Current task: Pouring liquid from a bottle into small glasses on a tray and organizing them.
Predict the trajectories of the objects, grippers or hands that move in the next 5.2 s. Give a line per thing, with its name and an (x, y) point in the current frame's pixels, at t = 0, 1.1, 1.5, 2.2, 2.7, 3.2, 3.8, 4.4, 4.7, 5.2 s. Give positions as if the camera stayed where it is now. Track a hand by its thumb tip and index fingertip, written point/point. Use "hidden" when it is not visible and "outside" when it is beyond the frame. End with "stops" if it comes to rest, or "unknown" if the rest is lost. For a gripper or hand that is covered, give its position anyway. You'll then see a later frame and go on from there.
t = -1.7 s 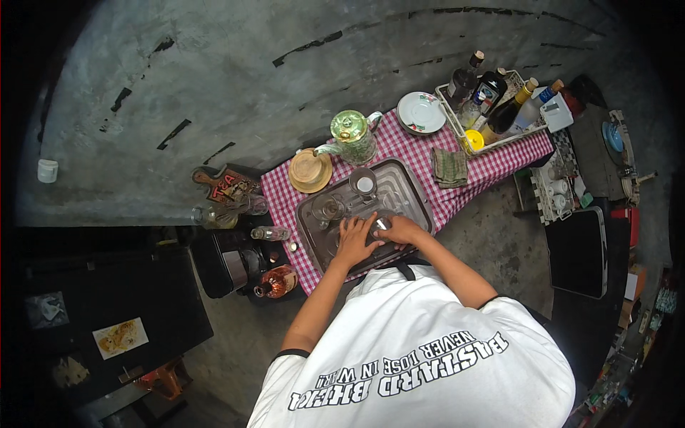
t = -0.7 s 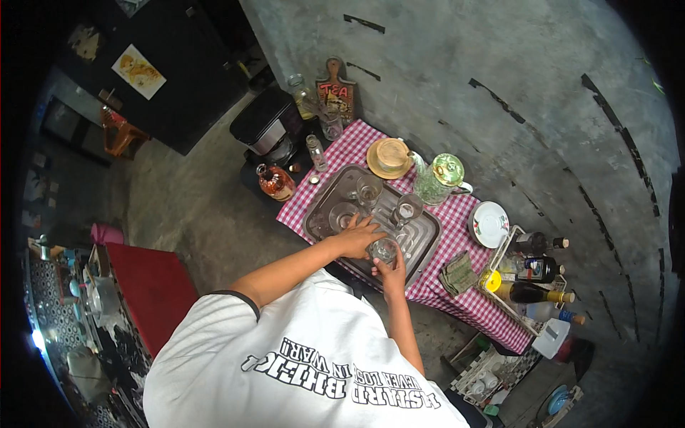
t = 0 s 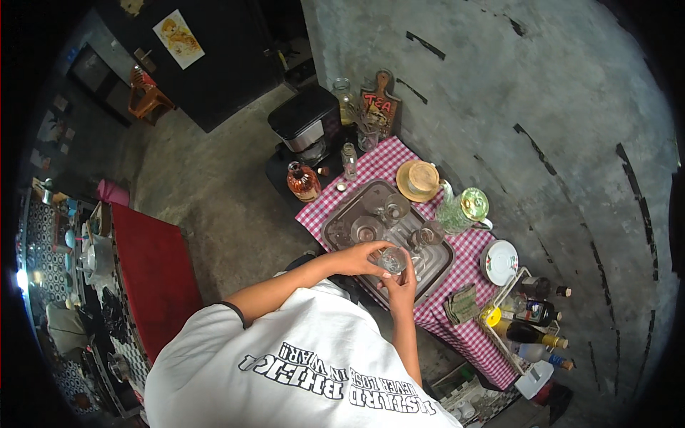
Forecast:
small clear drinking glass: (392, 261) (315, 157) (311, 123) (312, 125) (309, 122) (308, 123) (328, 154) (379, 215) (395, 241) (407, 252)
clear glass bottle with white label: (349, 162) (349, 162) (349, 162) (357, 172) (355, 169) (363, 149) (414, 191) (451, 247) (479, 258) (480, 251)
left hand: (387, 278)/(397, 249) (312, 172)/(328, 151) (309, 136)/(320, 114) (311, 137)/(321, 116) (309, 131)/(319, 112) (308, 135)/(320, 115) (325, 170)/(343, 144) (374, 234)/(394, 204) (389, 263)/(411, 230) (399, 275)/(423, 243)
right hand: (382, 272)/(401, 249) (337, 198)/(373, 180) (346, 177)/(378, 164) (349, 182)/(365, 177) (347, 176)/(360, 174) (355, 160)/(374, 154) (396, 197)/(424, 193) (429, 242)/(452, 235) (454, 254)/(482, 247) (464, 248)/(492, 241)

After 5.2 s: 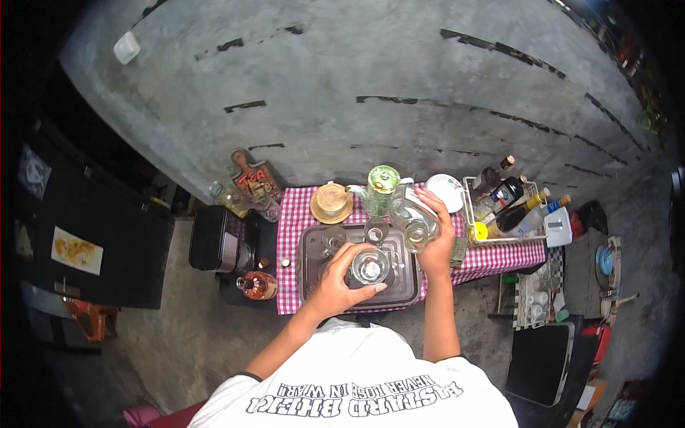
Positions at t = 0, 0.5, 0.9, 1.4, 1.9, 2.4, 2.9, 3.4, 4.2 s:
small clear drinking glass: (369, 267) (332, 265) (307, 261) (300, 260) (316, 258) (347, 259) (356, 268) (336, 267) (299, 259)
clear glass bottle with white label: (413, 217) (370, 213) (344, 214) (333, 212) (354, 208) (383, 207) (394, 212) (376, 214) (335, 206)
left hand: (381, 287)/(373, 250) (346, 287)/(338, 248) (319, 283)/(313, 245) (311, 282)/(304, 242) (328, 283)/(321, 239) (360, 283)/(347, 238) (369, 287)/(357, 243) (349, 290)/(338, 241) (311, 285)/(304, 231)
right hand: (404, 223)/(417, 197) (370, 221)/(380, 194) (346, 223)/(349, 195) (339, 223)/(337, 196) (356, 218)/(359, 192) (383, 215)/(386, 191) (395, 220)/(396, 195) (377, 222)/(377, 198) (342, 215)/(336, 188)

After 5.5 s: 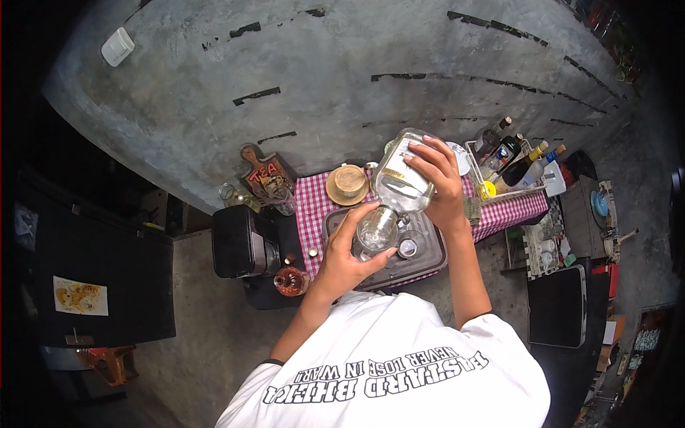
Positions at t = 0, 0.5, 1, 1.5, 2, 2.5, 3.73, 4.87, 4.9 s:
small clear drinking glass: (376, 231) (400, 224) (417, 223) (417, 222) (412, 223) (417, 225) (390, 234) (278, 252) (273, 252)
clear glass bottle with white label: (406, 173) (428, 169) (447, 168) (448, 167) (444, 170) (449, 172) (424, 181) (309, 214) (306, 216)
left hand: (389, 253)/(374, 205) (415, 246)/(399, 200) (432, 242)/(415, 197) (430, 243)/(415, 198) (423, 246)/(411, 198) (427, 248)/(415, 200) (402, 260)/(392, 206) (296, 267)/(279, 229) (290, 267)/(274, 230)
right hand: (405, 183)/(406, 156) (425, 178)/(426, 152) (439, 176)/(441, 152) (440, 176)/(444, 152) (438, 178)/(441, 154) (440, 180)/(445, 155) (423, 187)/(426, 161) (322, 224)/(324, 196) (318, 226)/(320, 198)

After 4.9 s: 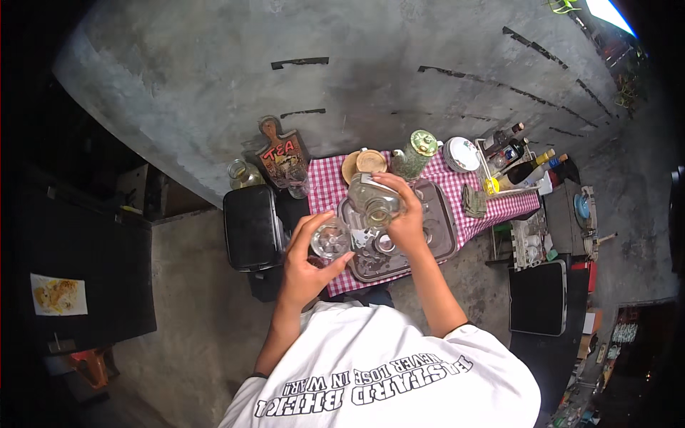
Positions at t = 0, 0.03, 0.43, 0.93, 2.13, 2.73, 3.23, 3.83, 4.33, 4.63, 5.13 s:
small clear drinking glass: (331, 240) (323, 240) (270, 234) (271, 231) (272, 234) (269, 228) (268, 225) (269, 220) (381, 235) (444, 251) (482, 254)
clear glass bottle with white label: (374, 199) (367, 201) (331, 209) (322, 217) (313, 216) stops
left hand: (349, 256)/(335, 214) (341, 256)/(326, 214) (286, 246)/(268, 212) (285, 239)/(267, 213) (284, 241)/(265, 214) (284, 235)/(265, 211) (282, 232)/(264, 207) (281, 227)/(264, 200) (391, 251)/(382, 214) (450, 266)/(440, 225) (491, 266)/(480, 238)
right hand: (370, 210)/(378, 181) (364, 212)/(371, 183) (329, 224)/(335, 201) (322, 233)/(325, 218) (311, 229)/(314, 215) (314, 235)/(318, 212) (321, 228)/(330, 204) (346, 249)/(345, 224) (403, 263)/(409, 215) (448, 275)/(455, 231) (480, 272)/(488, 235)

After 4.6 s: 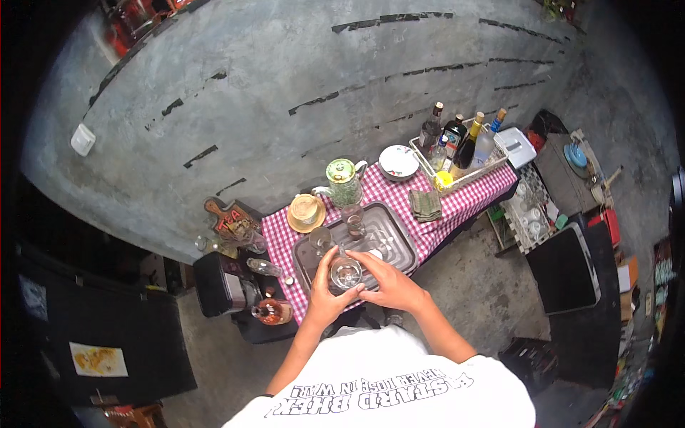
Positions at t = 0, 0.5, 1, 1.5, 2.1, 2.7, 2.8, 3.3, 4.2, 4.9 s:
small clear drinking glass: (345, 273) (401, 264) (410, 272) (398, 258) (375, 244) (382, 234) (385, 236) (374, 227) (366, 217) (357, 223)
left hand: (360, 286)/(336, 249) (417, 274)/(394, 248) (427, 279)/(403, 258) (416, 263)/(391, 243) (387, 256)/(361, 231) (347, 258)/(342, 242) (340, 261)/(335, 246) (321, 269)/(315, 258) (351, 242)/(341, 230) (360, 240)/(344, 226)
right hand: (359, 295)/(348, 252) (407, 283)/(402, 242) (417, 290)/(406, 250) (403, 276)/(397, 239) (374, 261)/(374, 229) (375, 251)/(383, 219) (378, 252)/(387, 221) (369, 244)/(374, 214) (367, 231)/(362, 207) (360, 233)/(353, 210)

